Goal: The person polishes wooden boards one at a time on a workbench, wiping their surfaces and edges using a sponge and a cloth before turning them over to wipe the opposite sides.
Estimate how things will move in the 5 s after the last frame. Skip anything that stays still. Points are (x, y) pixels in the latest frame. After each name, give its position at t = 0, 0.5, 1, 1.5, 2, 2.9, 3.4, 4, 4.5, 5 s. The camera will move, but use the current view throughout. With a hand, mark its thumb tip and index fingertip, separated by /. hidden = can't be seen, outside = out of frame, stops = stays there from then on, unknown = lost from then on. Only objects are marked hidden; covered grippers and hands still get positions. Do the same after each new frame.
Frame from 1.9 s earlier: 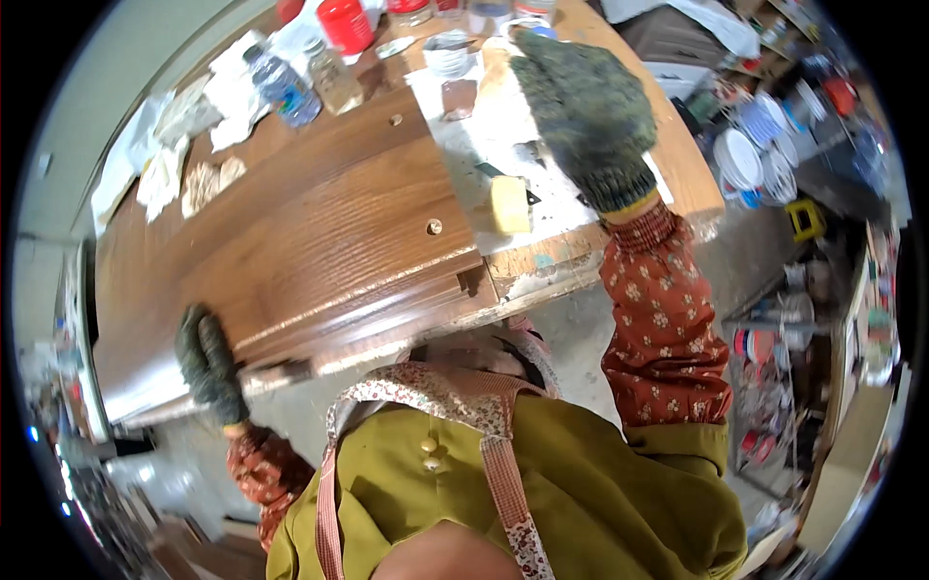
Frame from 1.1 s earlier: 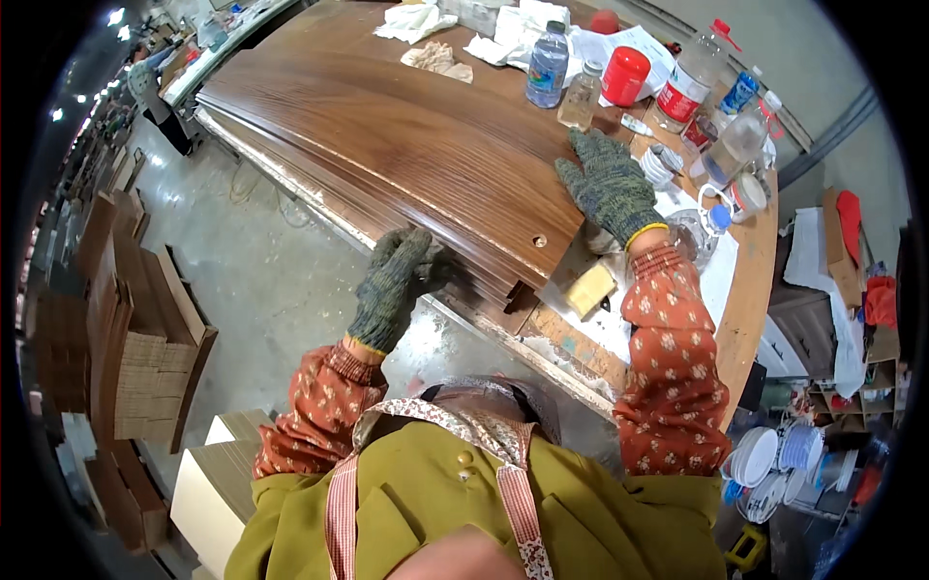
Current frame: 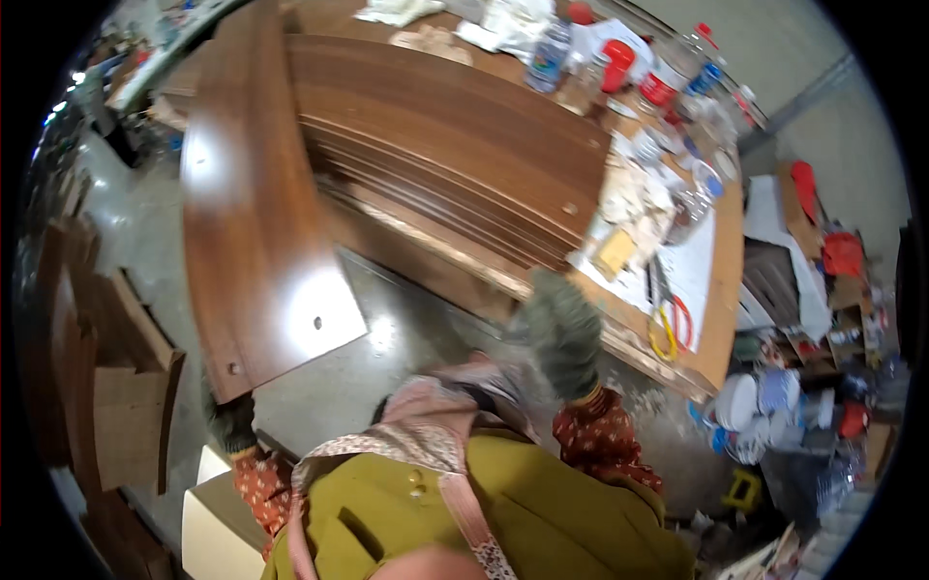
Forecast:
long brown wooden board: (244, 130) (253, 135) (215, 199) (168, 232) (169, 202) (192, 181) (203, 163) (213, 149) (214, 164) (160, 106)
yellow sponge: (614, 254) (614, 254) (559, 278) (228, 342) (186, 256) (206, 112) (199, 113) (249, 54) (185, 109) outside
left hand: (203, 385)/(211, 359) (277, 357)/(284, 344) (254, 372)/(253, 364) (205, 413)/(202, 403) (180, 444)/(179, 432) (120, 422)/(114, 408) (98, 371)/(96, 362) (79, 336)/(90, 331) (77, 343)/(84, 339) (50, 334)/(48, 331)
right hand: (532, 305)/(537, 278) (592, 274)/(604, 232) (545, 319)/(592, 235) (242, 361)/(205, 320) (199, 271)/(167, 241) (206, 122)/(202, 96) (205, 118)/(198, 105) (249, 59)/(261, 31) (191, 113)/(188, 87) outside

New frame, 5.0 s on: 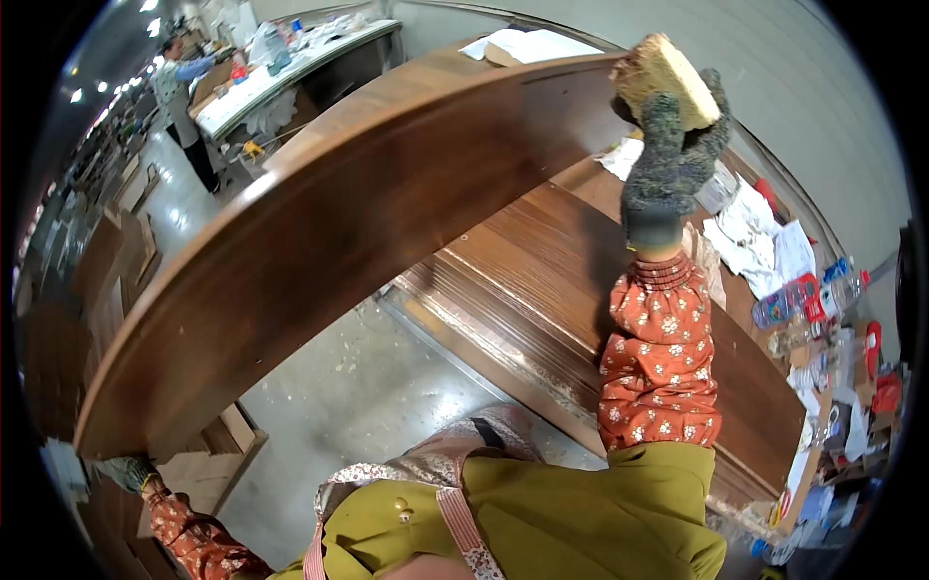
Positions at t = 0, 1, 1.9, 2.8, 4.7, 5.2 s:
long brown wooden board: (334, 232) (431, 289) (451, 186) (449, 142) (483, 139) (522, 256)
yellow sponge: (671, 81) (606, 258) (783, 340) hidden hidden hidden
crumpled off-white wiping cloth: hidden hidden hidden hidden (631, 249) (436, 337)
left hand: (108, 447)/(102, 434) (270, 378)/(259, 359) (177, 242)/(179, 227) (167, 210)/(179, 198) (315, 129)/(304, 93) (282, 230)/(292, 212)
right hand: (646, 94)/(692, 78) (588, 260)/(626, 241) (767, 341)/(806, 312) (601, 112)/(580, 85) (581, 257)/(582, 231) (463, 348)/(472, 316)

